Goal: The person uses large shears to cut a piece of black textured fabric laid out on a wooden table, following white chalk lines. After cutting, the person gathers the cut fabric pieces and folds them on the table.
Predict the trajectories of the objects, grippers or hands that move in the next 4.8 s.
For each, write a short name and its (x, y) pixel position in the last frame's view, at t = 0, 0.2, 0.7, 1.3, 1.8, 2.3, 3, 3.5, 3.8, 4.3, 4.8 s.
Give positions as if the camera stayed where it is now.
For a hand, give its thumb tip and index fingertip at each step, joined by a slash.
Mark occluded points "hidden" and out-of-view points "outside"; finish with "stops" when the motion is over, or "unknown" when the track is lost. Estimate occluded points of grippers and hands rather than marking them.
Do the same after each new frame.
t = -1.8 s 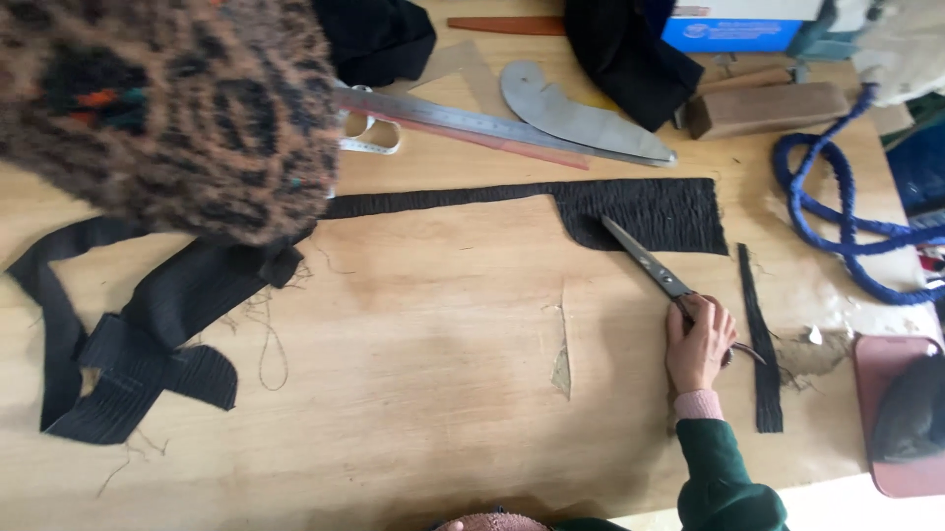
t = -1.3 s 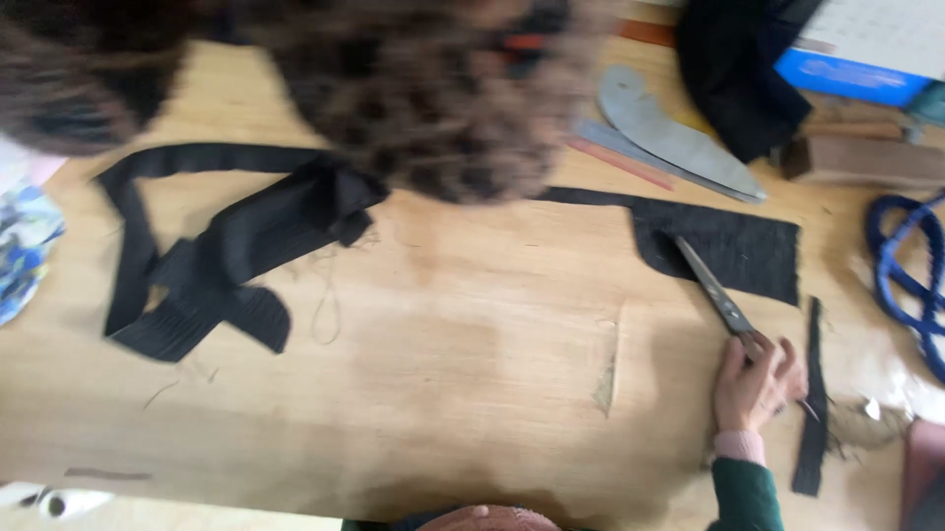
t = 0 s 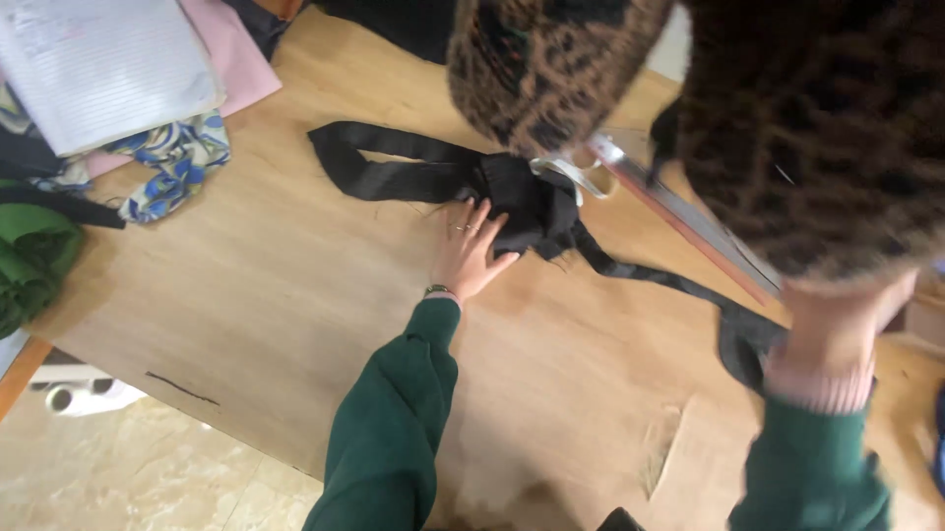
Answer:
long black fabric offcut strip: (509, 199) (515, 207) (494, 212) (516, 206) (664, 237) (679, 262) stops
large black textured fabric piece: (692, 342) (668, 360) (561, 423) (292, 306) (292, 311) (292, 316) (426, 370) (439, 371) (453, 364) (454, 395) (473, 412)
small folded black fabric panel: (391, 22) (391, 22) (391, 22) (391, 22) (391, 22) (370, 87) (364, 169) (364, 169) (364, 169) (476, 288) (477, 293)
left hand: (515, 256)/(504, 218) (509, 258)/(493, 221) (440, 417)/(460, 400) (191, 339)/(186, 311) (194, 335)/(196, 315) (195, 334)/(197, 312) (294, 361)/(289, 336) (323, 344)/(325, 339) (397, 234)/(378, 176) (421, 351)/(439, 348) (421, 356)/(437, 355)

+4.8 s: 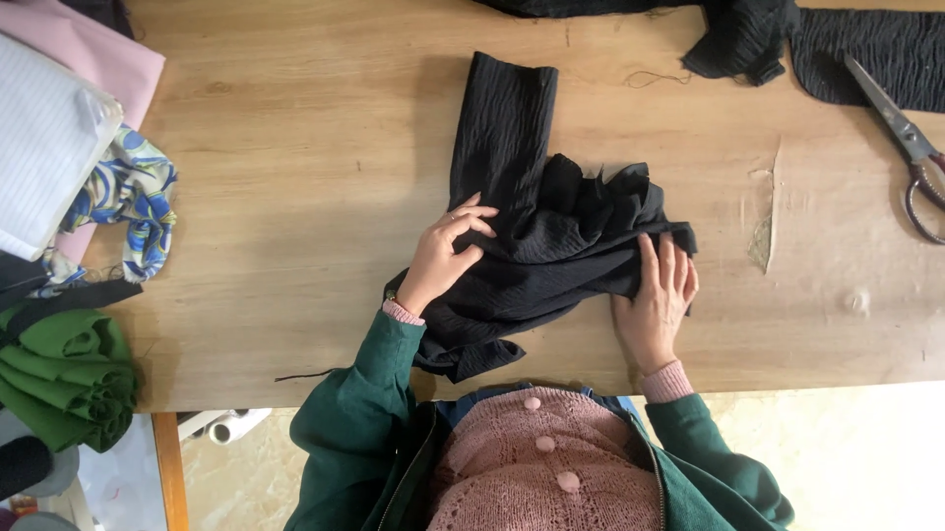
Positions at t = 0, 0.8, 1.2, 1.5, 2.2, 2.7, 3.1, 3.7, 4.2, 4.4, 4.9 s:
large black textured fabric piece: (554, 273) (594, 269) (607, 263) (601, 267) (593, 263) (592, 272) (605, 256) (602, 259) (601, 259) (589, 269) (569, 266)
small folded black fabric panel: (502, 155) (545, 188) (545, 194) (576, 238) (147, 209) (410, 254) (495, 272) (500, 277) (505, 276) (455, 231) (191, 101)
left hand: (479, 248)/(494, 239) (486, 252)/(489, 258) (535, 214)/(485, 176) (589, 228)/(587, 221) (139, 233)/(174, 273) (373, 238)/(396, 249) (494, 256)/(502, 250) (498, 252)/(508, 250) (507, 250)/(517, 254) (416, 217)/(418, 192) (315, 168)/(302, 154)
right hand: (615, 285)/(642, 237) (629, 299)/(671, 257) (669, 323)/(686, 299) (631, 245)/(629, 231) (851, 259)/(890, 253) (618, 314)/(595, 291) (585, 278)/(557, 278) (584, 283)/(556, 282) (586, 286)/(552, 290) (601, 278)/(560, 282) (644, 303)/(630, 296)

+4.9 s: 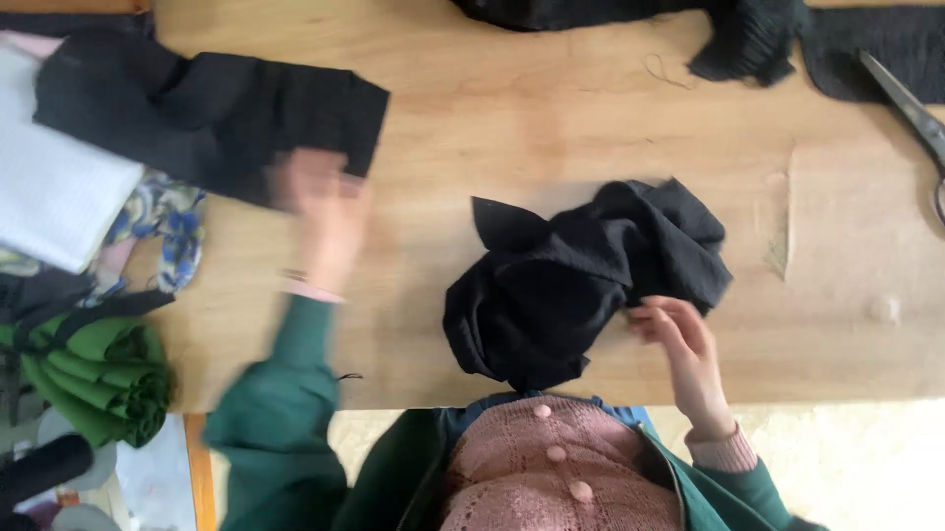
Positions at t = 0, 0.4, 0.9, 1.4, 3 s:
large black textured fabric piece: (583, 273) (617, 273) (604, 278) (624, 262) (594, 263)
small folded black fabric panel: (222, 121) (222, 134) (249, 89) (247, 67) (247, 67)
left hand: (335, 180)/(323, 167) (523, 311)/(514, 263) (358, 131)/(317, 104) (580, 312)/(587, 270) (181, 349)/(176, 351)
right hand: (657, 310)/(643, 303) (680, 287)/(695, 245) (689, 278)/(701, 240) (736, 256)/(737, 250) outside

